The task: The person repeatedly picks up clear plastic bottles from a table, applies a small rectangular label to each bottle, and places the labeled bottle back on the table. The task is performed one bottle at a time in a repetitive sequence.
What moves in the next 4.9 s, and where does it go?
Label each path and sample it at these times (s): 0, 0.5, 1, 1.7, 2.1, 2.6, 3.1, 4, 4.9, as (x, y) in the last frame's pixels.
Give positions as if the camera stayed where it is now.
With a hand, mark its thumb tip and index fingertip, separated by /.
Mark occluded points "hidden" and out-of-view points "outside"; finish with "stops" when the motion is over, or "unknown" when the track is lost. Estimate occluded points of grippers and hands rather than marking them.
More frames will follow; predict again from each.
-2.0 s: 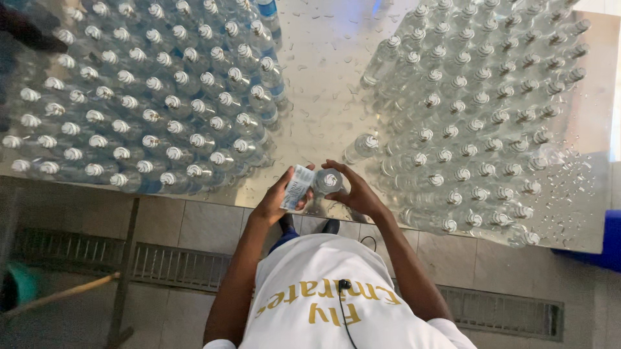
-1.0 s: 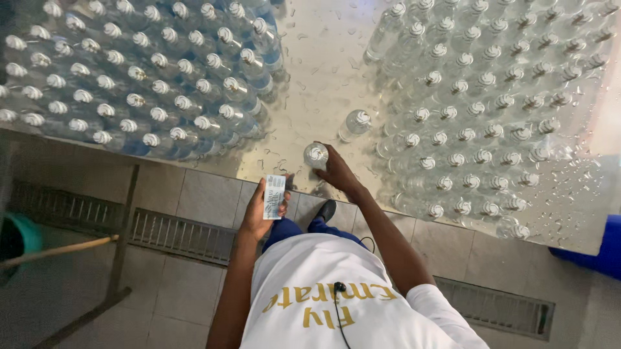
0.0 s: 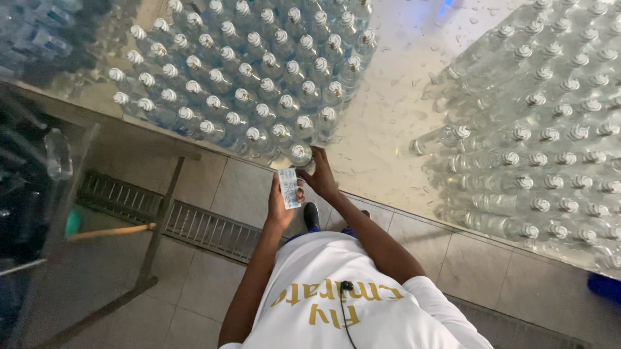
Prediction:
stack of printed labels: (289, 188) (281, 191) (345, 191) (372, 201) (372, 197) (350, 183) (382, 167) (355, 170) (335, 185)
clear plastic bottle: (440, 140) (440, 140) (412, 148) (403, 153) (403, 153) (403, 153) (403, 153) (403, 154) (396, 157)
blue and white label sleeve: hidden hidden hidden hidden (379, 191) (388, 161) (408, 155) (400, 156) (390, 161)
left hand: (276, 173)/(297, 172) (267, 177)/(286, 173) (338, 171)/(363, 177) (383, 176)/(392, 197) (377, 172)/(389, 196) (347, 160)/(369, 179) (375, 146)/(399, 157) (350, 151)/(369, 158) (331, 167)/(349, 172)
right hand: (296, 171)/(307, 148) (401, 161)/(433, 157) (394, 154)/(424, 142) (383, 192)/(389, 178) (389, 186)/(390, 175) (405, 160)/(406, 152) (419, 153)/(420, 147) (396, 170)/(418, 133) (380, 169)/(398, 140)

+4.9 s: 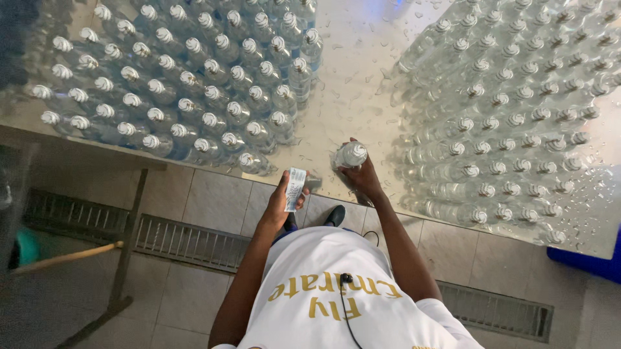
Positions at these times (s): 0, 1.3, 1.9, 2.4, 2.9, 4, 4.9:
stack of printed labels: (294, 189) (272, 199) (266, 193) (304, 202) (318, 195) (318, 197) (328, 171)
clear plastic bottle: (350, 156) (283, 154) stops
clear plastic bottle: (453, 211) (453, 211) (453, 211) (418, 193) (360, 157) stops
blue and white label sleeve: hidden hidden hidden hidden hidden (331, 185) (363, 157)
left hand: (287, 171)/(307, 174) (260, 185)/(279, 190) (255, 178)/(275, 183) (299, 184)/(318, 197) (312, 176)/(334, 184) (319, 175)/(336, 189) (321, 151)/(345, 154)
right hand: (337, 169)/(351, 139) (283, 170)/(295, 140) (414, 212)/(438, 211) (394, 191)/(425, 197) (346, 167)/(379, 156) (350, 180)/(349, 174) (375, 143)/(377, 140)

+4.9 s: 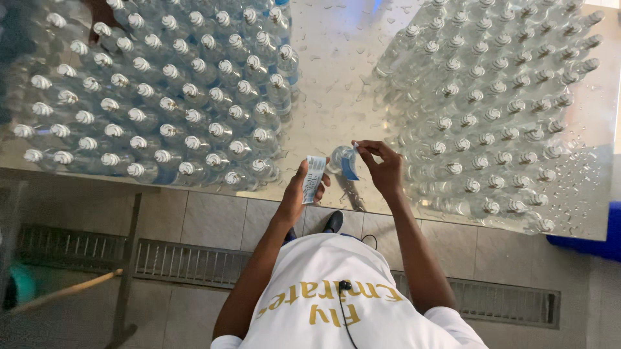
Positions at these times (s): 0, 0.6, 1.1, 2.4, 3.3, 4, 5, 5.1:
stack of printed labels: (312, 179) (318, 177) (323, 174) (298, 199) (289, 204) (288, 214) (312, 212) (311, 211)
clear plastic bottle: (341, 160) (341, 160) (341, 160) (342, 160) (339, 160) (291, 135) stops
clear plastic bottle: (467, 205) (467, 205) (467, 205) (467, 205) (467, 205) (467, 205) (446, 213) (433, 210)
left hand: (303, 161)/(328, 162) (310, 160)/(334, 167) (318, 155)/(339, 168) (291, 183)/(308, 184) (284, 188)/(302, 190) (283, 198)/(300, 201) (310, 193)/(326, 201) (309, 193)/(326, 200)
right hand: (355, 149)/(357, 145) (352, 146)/(350, 140) (360, 158)/(360, 151) (338, 177)/(344, 141) (329, 175)/(338, 150) (316, 153)/(327, 135) (425, 212)/(461, 223) (411, 207)/(445, 215)

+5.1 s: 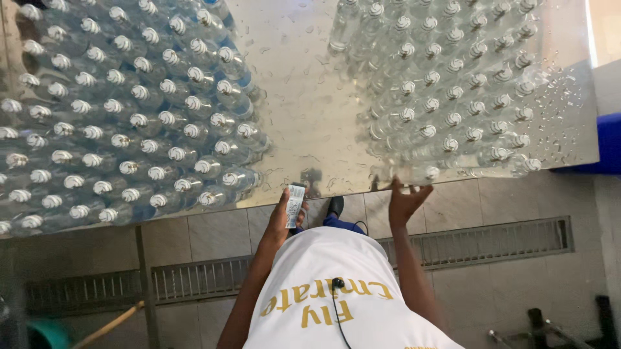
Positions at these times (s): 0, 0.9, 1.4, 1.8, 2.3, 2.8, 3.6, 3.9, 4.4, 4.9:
stack of printed labels: (294, 206) (300, 209) (294, 205) (287, 190) (302, 176) (295, 182) (275, 206) (274, 206) (267, 210) (253, 223)
clear plastic bottle: (413, 174) (321, 148) (321, 148) (321, 148) (321, 148) (322, 148) (321, 149) (321, 149) (318, 149) (266, 163)
blue and white label sleeve: hidden hidden (302, 189) (317, 149) (322, 148) (320, 150) (319, 153) (319, 153) (316, 153) (271, 166)
left hand: (287, 189)/(307, 191) (298, 185)/(315, 190) (289, 184)/(308, 195) (277, 173)/(302, 173) (293, 158)/(314, 154) (283, 166)/(303, 161) (263, 191)/(283, 185) (262, 191)/(282, 185) (254, 196)/(276, 189) (241, 209)/(260, 202)
right hand: (393, 176)/(428, 176) (306, 197)/(309, 180) (313, 179)/(312, 174) (326, 136)/(325, 133) (333, 150)/(331, 130) (324, 164)/(320, 132) (318, 165)/(324, 126) (316, 165)/(322, 129) (315, 167)/(329, 129) (271, 177)/(275, 143)

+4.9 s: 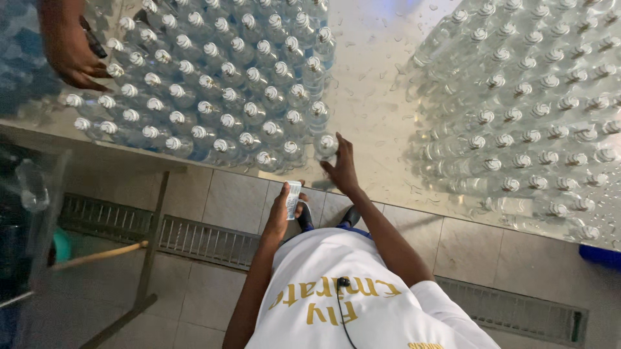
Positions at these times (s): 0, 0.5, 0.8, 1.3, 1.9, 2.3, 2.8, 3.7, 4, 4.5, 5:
stack of printed labels: (292, 200) (305, 198) (323, 200) (321, 201) (331, 193) (340, 199) (338, 193) (359, 173) (361, 167) (343, 174) (327, 188)
clear plastic bottle: (482, 185) (482, 185) (474, 198) (443, 190) (383, 156) (383, 156) (383, 156) (383, 156) (386, 156) (381, 157) (377, 158)
blue and white label sleeve: hidden hidden hidden hidden hidden hidden (349, 184) (385, 157) (386, 156) (377, 160) (372, 162)
left hand: (287, 183)/(303, 183) (305, 181)/(319, 185) (324, 182)/(337, 188) (318, 183)/(336, 187) (328, 173)/(348, 182) (355, 178)/(352, 179) (342, 168)/(354, 190) (353, 154)/(375, 166) (357, 147)/(378, 158) (338, 155)/(357, 168) (321, 170)/(340, 181)
right hand: (322, 163)/(337, 133) (400, 173)/(422, 168) (448, 192)/(484, 201) (417, 187)/(450, 194) (372, 175)/(393, 172) (348, 190)/(355, 180) (362, 176)/(358, 170) (397, 155)/(394, 147) (393, 177)/(394, 139) (377, 174)/(384, 139) (370, 174)/(376, 149)

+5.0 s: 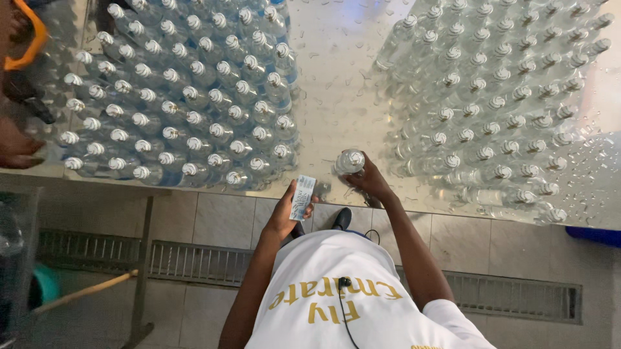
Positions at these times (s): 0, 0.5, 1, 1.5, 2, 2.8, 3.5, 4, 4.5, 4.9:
stack of printed labels: (303, 198) (297, 200) (291, 202) (286, 209) (307, 203) (312, 199) (306, 214) (305, 202) stops
clear plastic bottle: (349, 163) (349, 164) (318, 149) (299, 109) stops
clear plastic bottle: (432, 165) (432, 165) (432, 165) (432, 165) (431, 169) (345, 160) stops
blue and white label sleeve: (345, 167) (344, 168) (318, 154) (301, 116) hidden hidden hidden hidden hidden hidden
blue and white label sleeve: hidden hidden hidden hidden hidden hidden (314, 202) (341, 161) stops
left hand: (295, 180)/(315, 190) (290, 183)/(312, 186) (283, 184)/(305, 187) (277, 193)/(299, 193) (302, 185)/(323, 191) (308, 181)/(328, 189) (307, 193)/(321, 205) (301, 183)/(323, 187) (305, 180)/(326, 184) (301, 182)/(323, 186)
right hand: (344, 179)/(349, 153) (340, 178)/(348, 163) (312, 164)/(318, 141) (299, 134)/(307, 108) (404, 174)/(444, 186) (340, 178)/(360, 168) (323, 195)/(323, 188) (351, 151)/(351, 147) (352, 180)/(353, 146) (346, 175)/(352, 146)

